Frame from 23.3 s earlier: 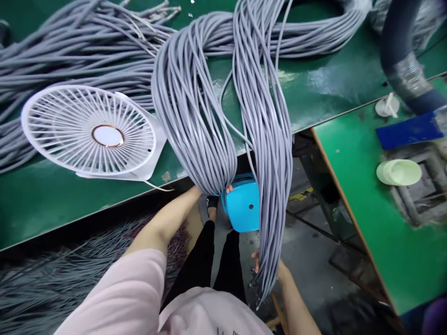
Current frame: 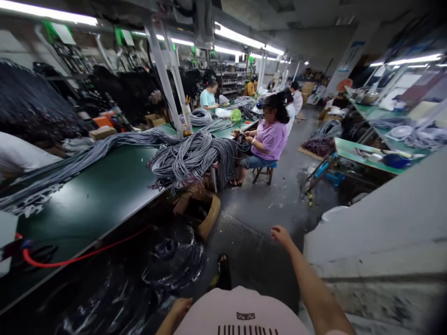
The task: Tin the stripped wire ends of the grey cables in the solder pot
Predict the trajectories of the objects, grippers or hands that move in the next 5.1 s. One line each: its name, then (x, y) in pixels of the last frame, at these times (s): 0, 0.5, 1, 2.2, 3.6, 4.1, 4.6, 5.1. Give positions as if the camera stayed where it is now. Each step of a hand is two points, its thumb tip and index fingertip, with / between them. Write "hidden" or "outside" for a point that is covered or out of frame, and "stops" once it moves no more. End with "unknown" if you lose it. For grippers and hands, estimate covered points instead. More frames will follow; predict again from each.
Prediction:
folded bundle of grey cables with stripped ends: (183, 156) (183, 156) (183, 156) (183, 156) (193, 150) (191, 152) stops

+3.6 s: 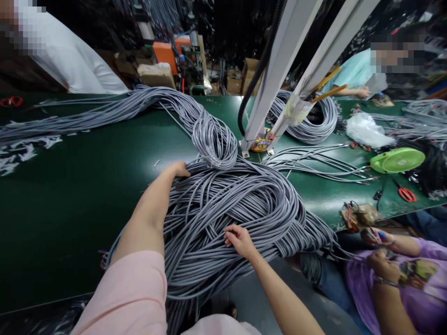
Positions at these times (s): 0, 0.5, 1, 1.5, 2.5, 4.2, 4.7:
folded bundle of grey cables with stripped ends: (236, 214) (230, 213) (232, 212) (231, 211) (218, 223) (321, 323) outside
right hand: (225, 234)/(224, 232) (225, 233)/(223, 232) (226, 232)/(222, 231) (226, 231)/(222, 229) (223, 219)/(225, 224) outside outside

